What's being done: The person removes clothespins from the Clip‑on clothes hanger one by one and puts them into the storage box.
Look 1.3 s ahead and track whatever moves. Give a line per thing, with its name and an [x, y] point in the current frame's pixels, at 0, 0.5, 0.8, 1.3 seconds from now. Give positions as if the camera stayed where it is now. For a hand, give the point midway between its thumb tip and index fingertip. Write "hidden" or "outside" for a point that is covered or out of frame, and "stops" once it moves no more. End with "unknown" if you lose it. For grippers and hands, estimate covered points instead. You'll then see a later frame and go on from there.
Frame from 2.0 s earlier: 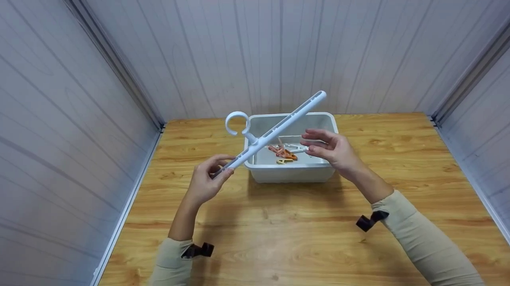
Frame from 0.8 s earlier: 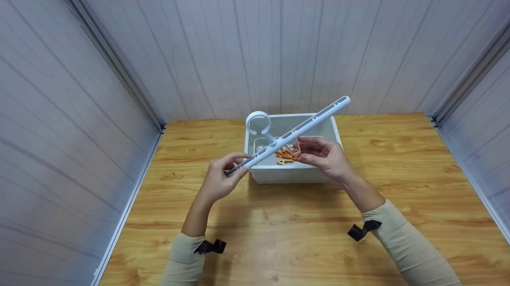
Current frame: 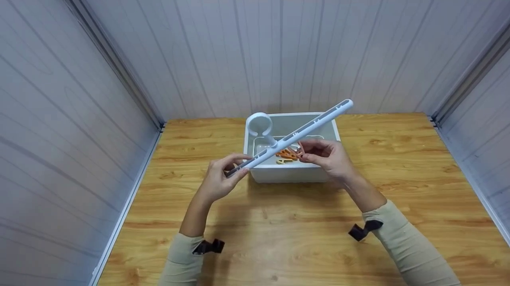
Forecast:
white clip-on clothes hanger: [288, 140] [290, 144] [293, 146] [296, 148]
pink clothespin: [298, 152] [302, 156] [304, 158] [312, 163]

